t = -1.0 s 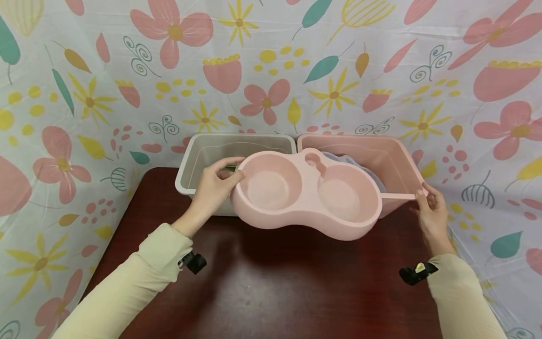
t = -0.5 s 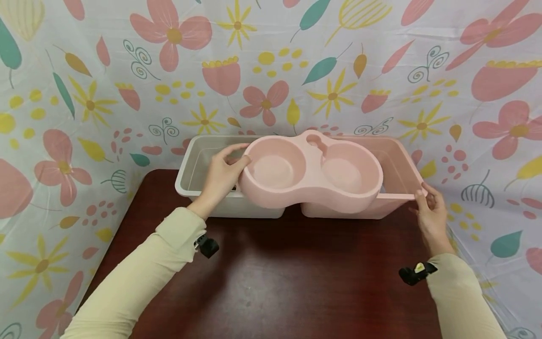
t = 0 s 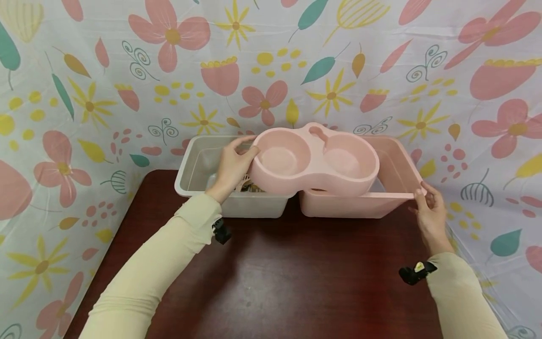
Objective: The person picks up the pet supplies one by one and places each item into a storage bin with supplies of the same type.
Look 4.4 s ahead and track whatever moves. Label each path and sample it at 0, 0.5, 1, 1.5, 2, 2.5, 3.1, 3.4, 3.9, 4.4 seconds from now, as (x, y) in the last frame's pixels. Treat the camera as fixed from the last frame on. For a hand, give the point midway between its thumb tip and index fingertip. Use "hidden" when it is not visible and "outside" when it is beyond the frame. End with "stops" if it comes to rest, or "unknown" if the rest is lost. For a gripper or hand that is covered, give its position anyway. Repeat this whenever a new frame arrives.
pink double pet bowl: (315, 160) (326, 155) (337, 155) (342, 156) (349, 159) (350, 167) stops
left hand: (267, 141) (282, 136) (294, 136) (303, 136) (313, 139) (319, 145) (319, 146) (317, 148) (313, 150) (296, 152)

